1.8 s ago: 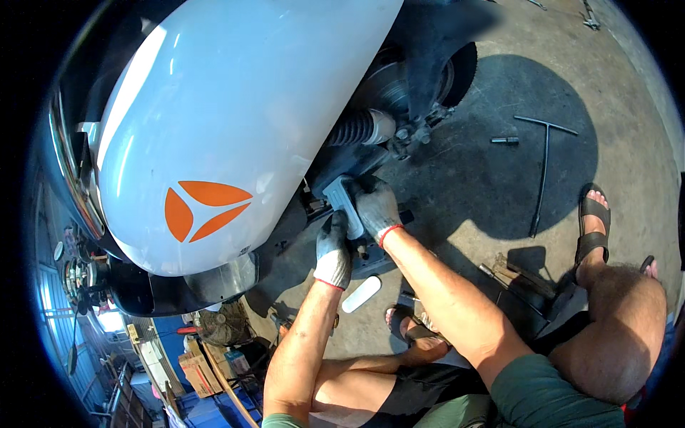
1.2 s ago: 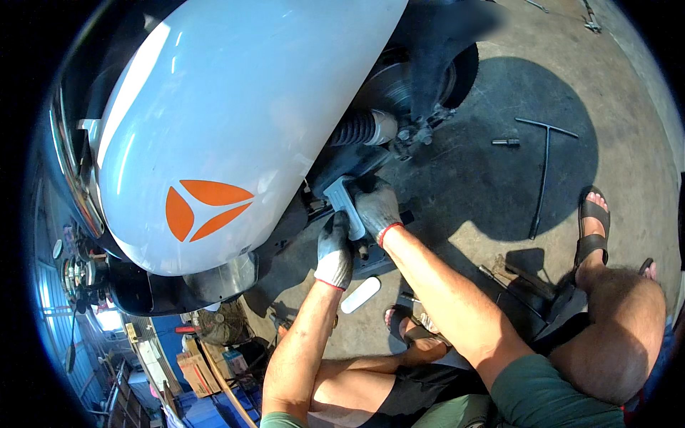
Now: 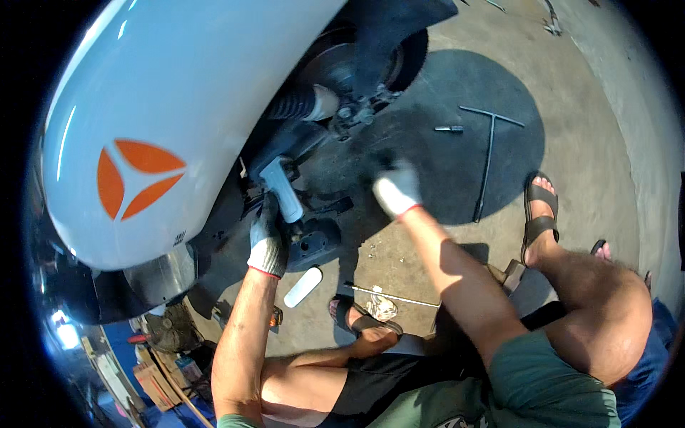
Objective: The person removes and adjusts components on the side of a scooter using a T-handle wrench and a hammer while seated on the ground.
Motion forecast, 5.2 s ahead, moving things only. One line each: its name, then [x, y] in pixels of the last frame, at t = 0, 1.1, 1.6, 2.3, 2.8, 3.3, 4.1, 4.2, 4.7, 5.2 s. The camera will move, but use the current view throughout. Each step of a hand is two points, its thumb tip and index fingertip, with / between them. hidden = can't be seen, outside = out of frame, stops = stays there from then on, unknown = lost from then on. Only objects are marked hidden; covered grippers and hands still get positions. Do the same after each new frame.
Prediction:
dark steel T-handle socket wrench: [488, 160] [412, 244] [442, 217] [432, 176] stops
left hand: [269, 194]/[287, 199] [383, 266]/[381, 251] [317, 251]/[311, 250] [327, 251]/[320, 249] [332, 255]/[331, 244] [345, 107]/[342, 86] [347, 72]/[331, 52] stops
right hand: [385, 179]/[387, 174] [450, 262]/[452, 260] [477, 242]/[481, 236] [414, 256]/[417, 249] [420, 227]/[420, 219] [393, 131]/[391, 124] [375, 130]/[378, 119] [373, 127]/[377, 116] [361, 106]/[373, 98] [358, 103]/[377, 89]

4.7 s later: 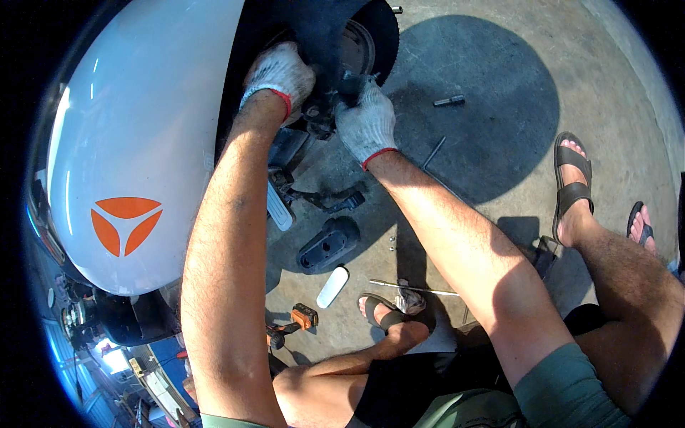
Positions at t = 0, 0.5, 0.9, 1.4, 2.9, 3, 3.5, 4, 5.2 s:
left hand: [310, 67]/[292, 55] [315, 68]/[292, 54] [314, 68]/[290, 54] [315, 67]/[293, 53] [309, 66]/[299, 53] [313, 66]/[295, 55] [312, 69]/[293, 57] [310, 70]/[300, 56] [334, 77]/[316, 62]
right hand: [336, 99]/[348, 87] [332, 97]/[349, 77] [331, 100]/[350, 78] [332, 96]/[348, 81] [333, 95]/[351, 83] [333, 95]/[348, 84] [332, 97]/[350, 79] [340, 96]/[349, 80] [455, 122]/[460, 117]

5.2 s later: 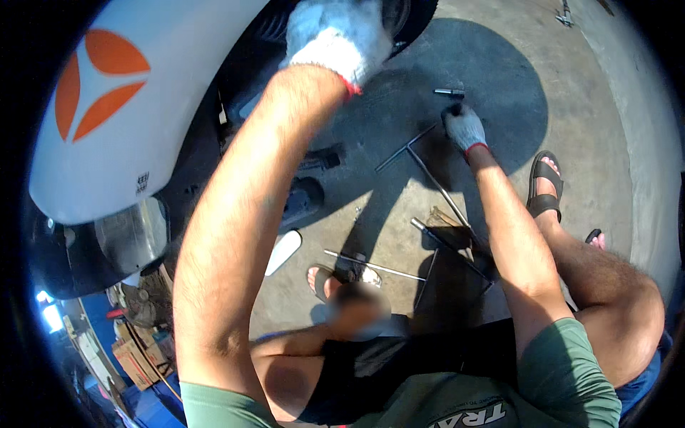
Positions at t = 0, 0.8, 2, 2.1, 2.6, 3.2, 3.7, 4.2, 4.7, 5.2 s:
slim silver T-handle socket wrench: [380, 267] [358, 283] [407, 160] [409, 151] [408, 140] [394, 145] [398, 143] [397, 142] [405, 137] [398, 137]
left hand: [376, 23]/[360, 5] [346, 173]/[334, 170] [433, 106]/[434, 111] [430, 101]/[437, 103] [428, 93]/[439, 90] [419, 81]/[425, 87] [421, 79]/[424, 84] stops
right hand: [444, 112]/[448, 110] [409, 275]/[409, 266] [476, 200]/[478, 200] [477, 193]/[477, 192] [487, 188]/[486, 177] [525, 216]/[500, 200] [506, 222]/[498, 211] [488, 209]/[482, 205] [494, 206]/[486, 213] [491, 202]/[475, 213]

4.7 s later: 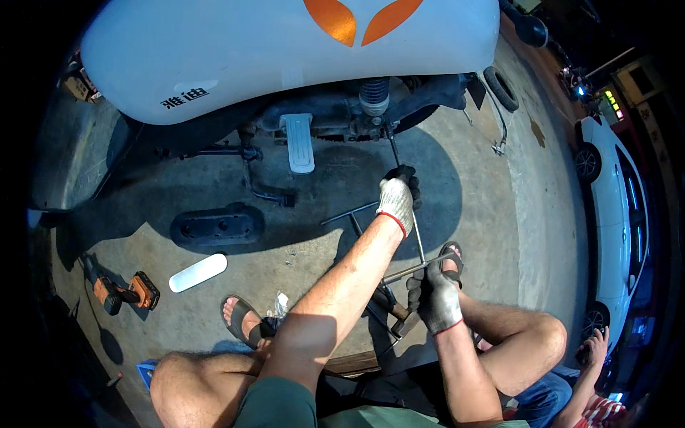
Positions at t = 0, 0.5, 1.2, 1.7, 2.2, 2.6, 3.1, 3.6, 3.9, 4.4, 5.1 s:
slim silver T-handle socket wrench: [408, 198] [406, 197] [403, 198] [409, 197] [403, 196] [404, 197] [409, 195] [407, 195] [405, 195] [399, 194] [324, 227]
left hand: [407, 169]/[412, 169] [407, 169]/[410, 169] [408, 168]/[412, 168] [411, 166]/[409, 170] [405, 166]/[407, 170] [406, 164]/[406, 168] [408, 162]/[406, 168] [407, 163]/[409, 167] [405, 165]/[407, 169] [404, 168]/[401, 174] [312, 185]/[313, 188]
right hand: [428, 265]/[419, 271] [428, 261]/[413, 269] [431, 264]/[421, 266] [428, 269]/[425, 272] [430, 256]/[418, 273] [428, 258]/[411, 267] [439, 272]/[448, 265] [411, 244]/[423, 228] [413, 243]/[417, 232] [410, 251]/[411, 239] [335, 278]/[339, 261]

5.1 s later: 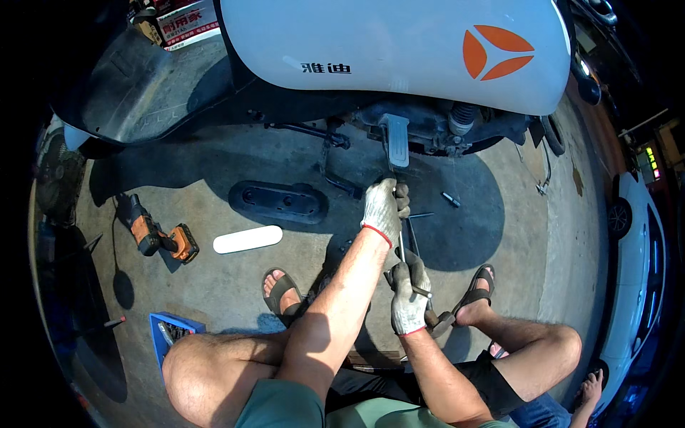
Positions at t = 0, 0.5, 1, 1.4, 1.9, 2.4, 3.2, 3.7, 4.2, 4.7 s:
slim silver T-handle socket wrench: [398, 219] [395, 220] [392, 219] [397, 220] [397, 220] [396, 221] [390, 222] [394, 222] [391, 227] [441, 258]
left hand: [394, 181]/[395, 183] [384, 165]/[389, 173] [384, 161]/[387, 171] [383, 162]/[389, 171] [380, 159]/[390, 167] [385, 160]/[390, 166] [384, 152]/[384, 164] [381, 157]/[387, 166] [387, 163]/[391, 173] [393, 234]/[392, 236]
right hand: [398, 267]/[403, 253] [394, 281]/[381, 282] [397, 287]/[389, 286] [398, 289]/[390, 286] [406, 280]/[401, 281] [406, 285]/[394, 289] [395, 266]/[386, 268] [422, 274]/[427, 250] [397, 283]/[402, 258] [438, 289]/[443, 285]

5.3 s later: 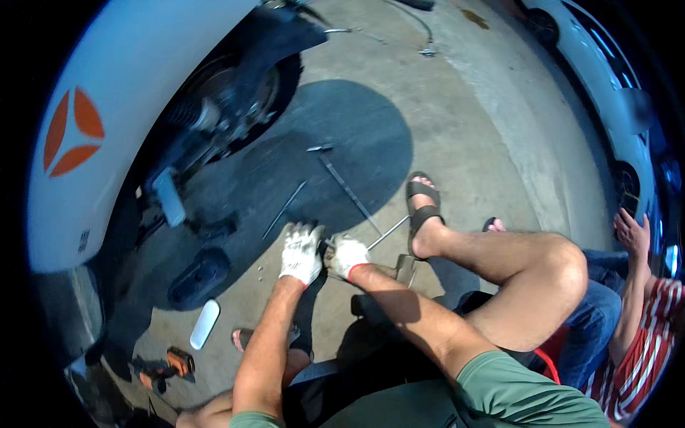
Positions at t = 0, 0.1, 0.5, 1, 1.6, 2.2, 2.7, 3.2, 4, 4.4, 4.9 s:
dark steel T-handle socket wrench: [300, 223] [316, 234] [300, 239] [284, 240] [244, 252] [236, 253] [239, 257] [237, 257] stops
left hand: [321, 246]/[323, 229] [323, 252]/[323, 236] [300, 239]/[297, 235] [289, 215]/[297, 228] [210, 214]/[219, 211] [197, 197]/[203, 200] [204, 198]/[206, 206] [203, 196]/[207, 209] [202, 197]/[204, 208] stops
right hand: [333, 253]/[338, 243] [332, 252]/[334, 242] [351, 221]/[358, 206] [327, 287]/[316, 278] [291, 299]/[291, 297] [285, 288]/[279, 296] [290, 282]/[280, 295] [289, 288]/[276, 305] [277, 299]/[282, 291] [271, 296]/[275, 292] [272, 297]/[277, 292]

